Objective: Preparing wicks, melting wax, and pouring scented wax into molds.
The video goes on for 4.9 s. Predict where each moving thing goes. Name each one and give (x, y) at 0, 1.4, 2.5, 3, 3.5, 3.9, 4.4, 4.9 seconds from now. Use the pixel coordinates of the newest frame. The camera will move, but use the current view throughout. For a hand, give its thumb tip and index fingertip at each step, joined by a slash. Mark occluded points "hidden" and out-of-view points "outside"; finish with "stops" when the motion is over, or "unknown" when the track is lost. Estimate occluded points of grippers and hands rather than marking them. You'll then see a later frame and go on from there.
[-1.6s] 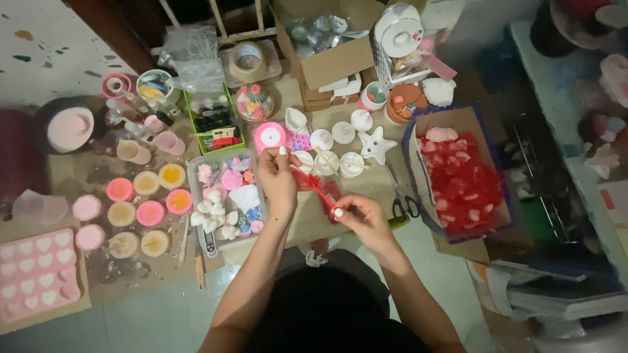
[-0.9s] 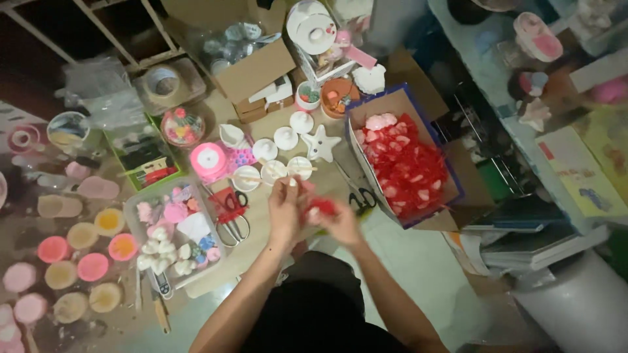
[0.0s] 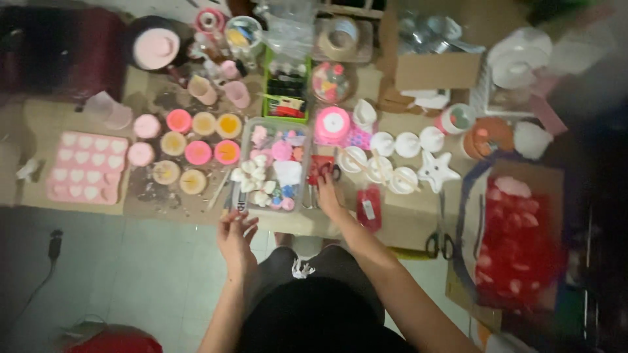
red organza pouch: (319, 169) (195, 197) (287, 238) (317, 221) (338, 219) (348, 201) (332, 184) (326, 181)
white wax heart: hidden (264, 168) (324, 211) (340, 194) (345, 211) (351, 199) (337, 179) (332, 179)
left hand: (236, 218)/(236, 213) (216, 204)/(215, 196) (314, 230)/(329, 211) (332, 181)/(349, 183) (349, 173)/(367, 174) (334, 160)/(354, 156) (309, 148)/(332, 144) (311, 146)/(331, 145)
right hand: (316, 187)/(319, 178) (269, 182)/(268, 161) (333, 231)/(318, 197) (351, 201)/(348, 189) (382, 191)/(381, 179) (391, 180)/(390, 173) (406, 180)/(405, 177) (386, 160)/(382, 155)

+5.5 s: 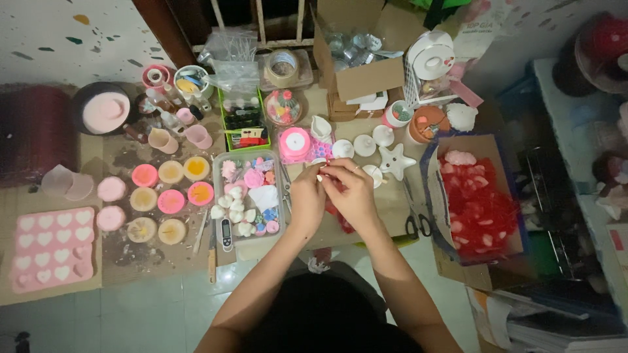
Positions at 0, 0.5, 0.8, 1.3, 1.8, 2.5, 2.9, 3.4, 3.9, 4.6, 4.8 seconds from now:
red organza pouch: (328, 196) (332, 198) (327, 192) (330, 190) (330, 190) (329, 183) (323, 182) (326, 189) (370, 207) hidden hidden
white wax heart: (329, 193) (332, 199) (325, 193) (326, 191) (327, 190) (326, 185) (322, 182) (327, 194) hidden hidden hidden
left hand: (322, 178)/(324, 165) (329, 189)/(326, 173) (319, 186)/(321, 172) (323, 177)/(325, 177) (326, 176)/(329, 173) (319, 169)/(320, 167) (303, 164)/(304, 163) (296, 162)/(295, 161) (349, 177)/(348, 175) (327, 225)/(321, 215) (298, 248)/(292, 241)
right hand: (325, 179)/(324, 168) (339, 168)/(338, 163) (341, 178)/(337, 174) (342, 171)/(340, 167) (342, 189)/(338, 179) (353, 182)/(353, 175) (364, 192)/(366, 186) (364, 202)/(365, 196) (367, 214)/(374, 189) (475, 187)/(480, 189) (413, 150)/(416, 140)

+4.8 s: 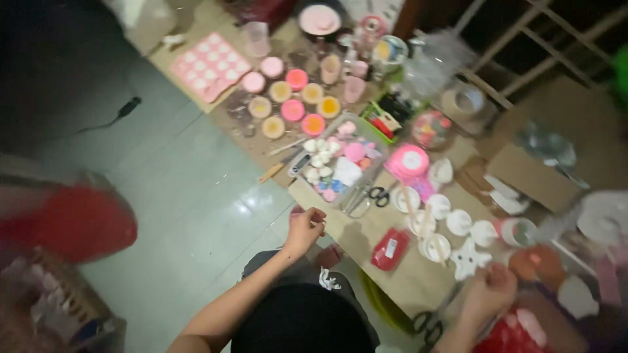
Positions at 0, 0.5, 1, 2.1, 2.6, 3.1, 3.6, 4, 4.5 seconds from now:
thin metal stirring spoon: hidden hidden (247, 36) (247, 36) (247, 36) (247, 36) (239, 39) (246, 45) outside
left hand: (322, 225)/(324, 217) (250, 183)/(250, 179) (182, 114)/(184, 113) (131, 61)/(135, 62) outside (202, 11)/(205, 19) (199, 27)/(206, 32) (196, 23)/(203, 29) (201, 32)/(207, 37)
right hand: (483, 271)/(496, 267) (372, 178)/(378, 173) (287, 99)/(290, 97) outside outside (202, 25)/(199, 33) (236, 37)/(239, 33) (242, 43)/(245, 40) outside

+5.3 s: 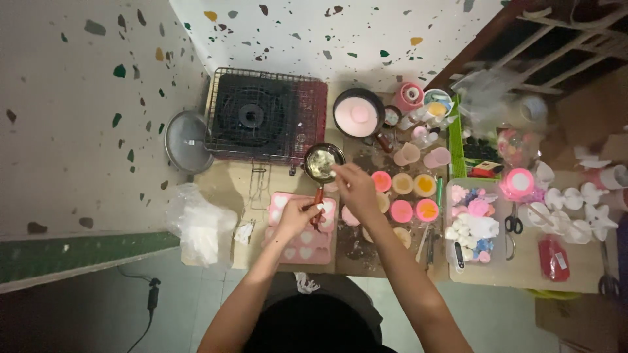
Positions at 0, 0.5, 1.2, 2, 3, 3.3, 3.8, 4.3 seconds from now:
small metal saucepan with wooden handle: (324, 163) (317, 164) (321, 166) (323, 163) (266, 136) (256, 122) (256, 114) (256, 114)
thin metal stirring spoon: (328, 167) (345, 163) (350, 168) (347, 169) (341, 185) hidden hidden hidden
left hand: (319, 207)/(322, 206) (311, 202)/(312, 204) (312, 203)/(311, 202) (312, 200)/(312, 200) (265, 167)/(269, 170) (254, 153)/(259, 156) (245, 146)/(236, 136) (330, 203)/(311, 182)
right hand: (335, 180)/(330, 170) (364, 169)/(359, 166) (372, 178)/(366, 173) (370, 178)/(365, 176) (345, 184)/(342, 181) (341, 188)/(348, 187) (332, 183)/(336, 186) (324, 189)/(326, 186)

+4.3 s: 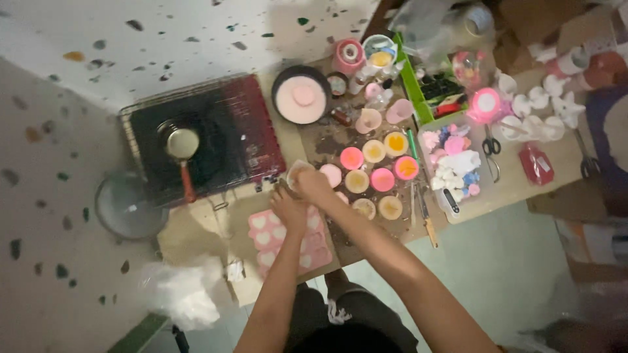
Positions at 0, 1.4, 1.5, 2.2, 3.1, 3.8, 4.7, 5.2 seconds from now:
translucent plastic pouring cup: (298, 175) (318, 206) (320, 205) (327, 202) (339, 183) (340, 181) (346, 181) (348, 182)
thin metal stirring spoon: hidden (334, 209) (332, 217) (334, 206) (342, 195) (348, 194) (355, 210) (352, 219)
left hand: (308, 197)/(281, 182) (322, 211)/(292, 193) (318, 210)/(291, 193) (340, 222)/(311, 194) (346, 214)/(323, 182) (354, 208)/(329, 180) (357, 205)/(330, 181) (351, 202)/(326, 179)
right hand: (297, 185)/(299, 181) (344, 228)/(339, 215) (348, 225)/(346, 213) (347, 228)/(339, 212) (357, 219)/(362, 214) (362, 202)/(348, 189) (363, 243)/(369, 231) (363, 243)/(369, 233)

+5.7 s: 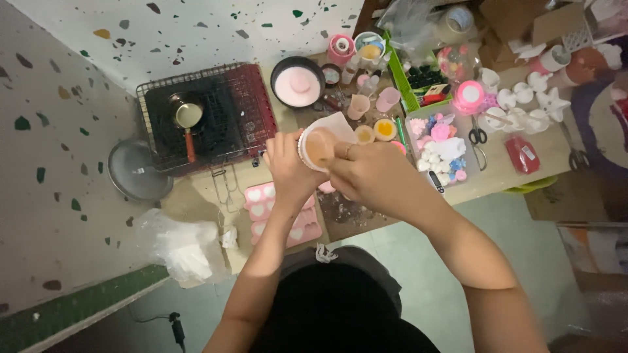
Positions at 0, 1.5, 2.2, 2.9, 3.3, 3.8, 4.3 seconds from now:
translucent plastic pouring cup: (324, 142) (323, 152) (325, 148) (324, 150) (332, 151) (332, 153) (321, 149)
thin metal stirring spoon: (323, 160) (341, 152) (322, 164) (328, 164) (329, 155) (333, 165) (323, 163)
left hand: (332, 162)/(306, 133) (319, 154)/(295, 132) (335, 162)/(303, 136) (330, 168)/(305, 138) (335, 166)/(310, 140) (340, 169)/(311, 139) (320, 155)/(291, 133)
right hand: (337, 174)/(342, 165) (350, 163)/(349, 152) (338, 178)/(338, 167) (346, 181)/(347, 173) (340, 180)/(340, 172) (339, 186)/(334, 171) (344, 173)/(345, 169)

